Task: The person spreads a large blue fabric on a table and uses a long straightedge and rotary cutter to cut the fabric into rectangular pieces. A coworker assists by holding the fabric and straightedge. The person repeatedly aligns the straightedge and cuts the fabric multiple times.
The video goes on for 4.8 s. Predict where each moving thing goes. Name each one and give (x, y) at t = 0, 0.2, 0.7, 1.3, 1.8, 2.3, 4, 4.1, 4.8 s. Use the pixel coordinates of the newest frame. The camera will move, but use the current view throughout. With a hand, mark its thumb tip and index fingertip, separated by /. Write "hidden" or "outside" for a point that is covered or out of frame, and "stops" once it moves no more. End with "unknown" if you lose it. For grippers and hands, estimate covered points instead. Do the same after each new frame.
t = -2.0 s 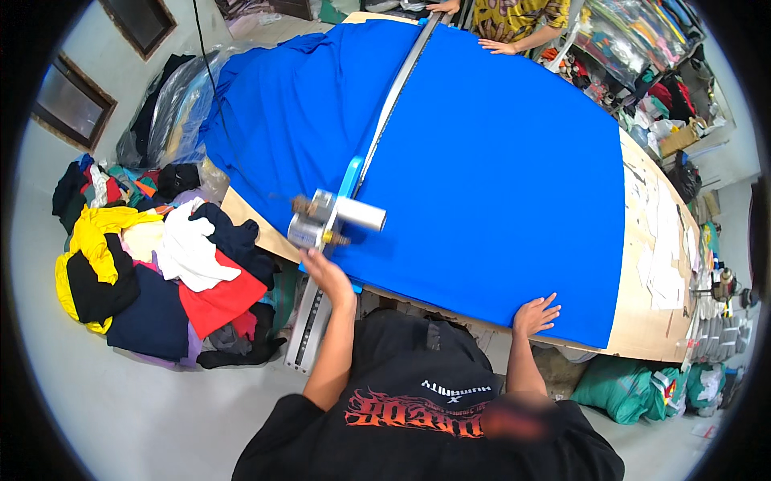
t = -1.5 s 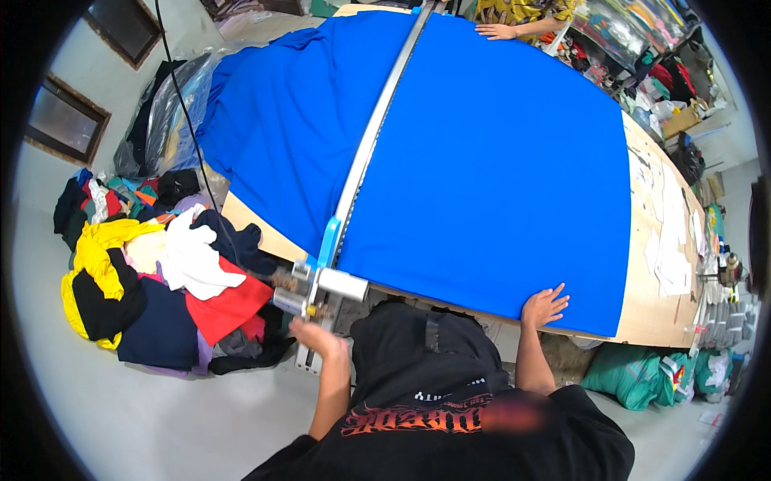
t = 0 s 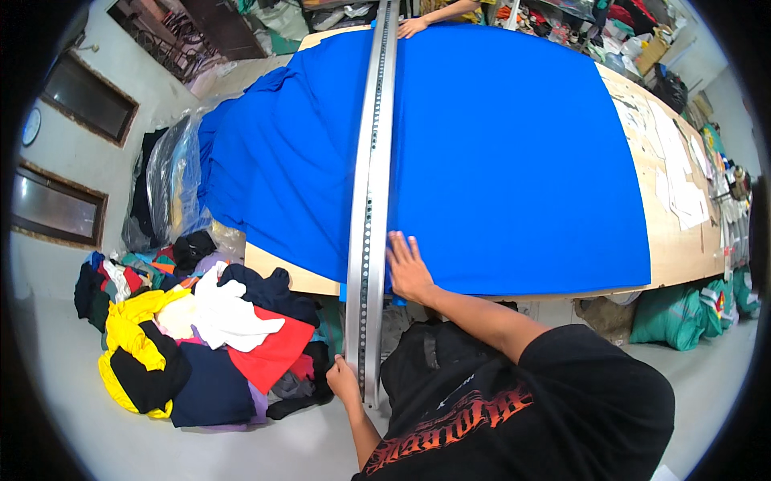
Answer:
long metal straightedge rail: (372, 180) (370, 182) (377, 185) (377, 335) stops
large blue fabric: (289, 162) (289, 162) (289, 162) (298, 136) (472, 139) (545, 149) (584, 158) (582, 157) (593, 164)
left hand: (336, 356)/(347, 370) (330, 359)/(344, 376) (340, 342)/(341, 340) (314, 233)/(321, 232) (548, 287)/(540, 299) (468, 211)/(467, 208) (362, 260)/(360, 258) (361, 260)/(359, 259) (351, 270)/(345, 267)
right hand: (389, 270)/(391, 253) (376, 289)/(370, 278) (429, 230)/(431, 208) (483, 245)/(481, 228) (520, 255)/(522, 265) (676, 238)/(670, 231) (614, 260)/(615, 263) (612, 262)/(614, 264) (630, 258)/(627, 264)

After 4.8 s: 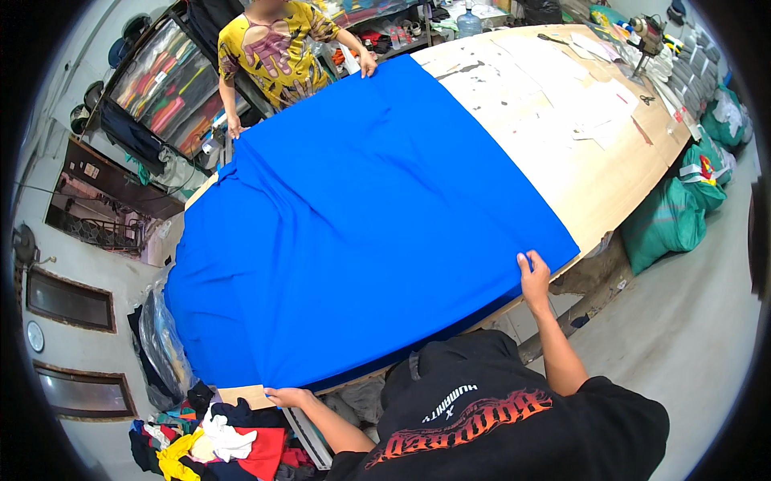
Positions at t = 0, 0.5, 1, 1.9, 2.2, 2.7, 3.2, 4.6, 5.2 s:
large blue fabric: (361, 228) (362, 226) (359, 229) (360, 257) (364, 249) (367, 235) (365, 219) (309, 243) (300, 272)
left hand: (264, 390)/(268, 386) (280, 386)/(284, 389) (280, 395)/(286, 397) (284, 387)/(290, 391) (283, 392)/(285, 395) (334, 330)/(321, 328) (335, 332)/(323, 332) (261, 357)/(253, 356) (263, 378)/(250, 377)
right hand: (519, 256)/(524, 261) (510, 271)/(514, 270) (517, 281)/(519, 285) (513, 278)/(522, 280) (514, 275)/(520, 277) (479, 229)/(485, 224) (446, 198)/(458, 197) (439, 275)/(446, 254) (466, 287)/(478, 269)

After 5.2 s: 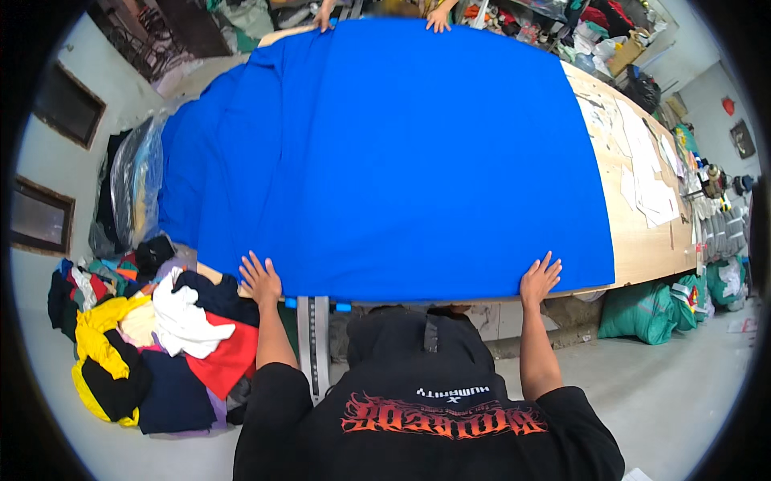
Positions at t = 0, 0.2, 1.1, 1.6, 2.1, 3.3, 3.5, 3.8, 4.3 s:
large blue fabric: (385, 162) (372, 182) (414, 166) (428, 172) stops
left hand: (269, 259)/(250, 251) (277, 249)/(261, 238) (270, 255)/(255, 242) unknown
right hand: (539, 262)/(553, 253) (529, 263)/(544, 250) (526, 269)/(540, 257) (525, 276)/(542, 268) (561, 274)/(575, 271) (565, 228)/(569, 230) (565, 226)/(567, 231) (569, 225)/(572, 224) (551, 212)/(561, 202)

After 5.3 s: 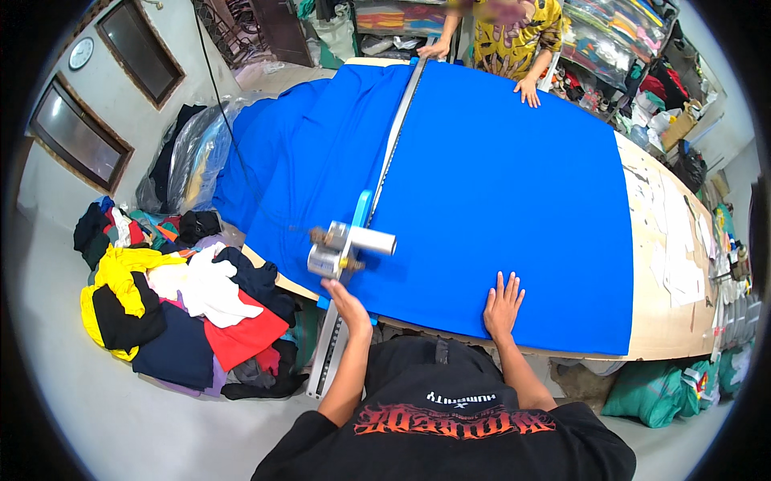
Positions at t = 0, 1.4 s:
rotary fabric cutter with blue handle: (343, 247) (432, 46)
left hand: (333, 286)/(324, 284) (364, 301)/(363, 290)

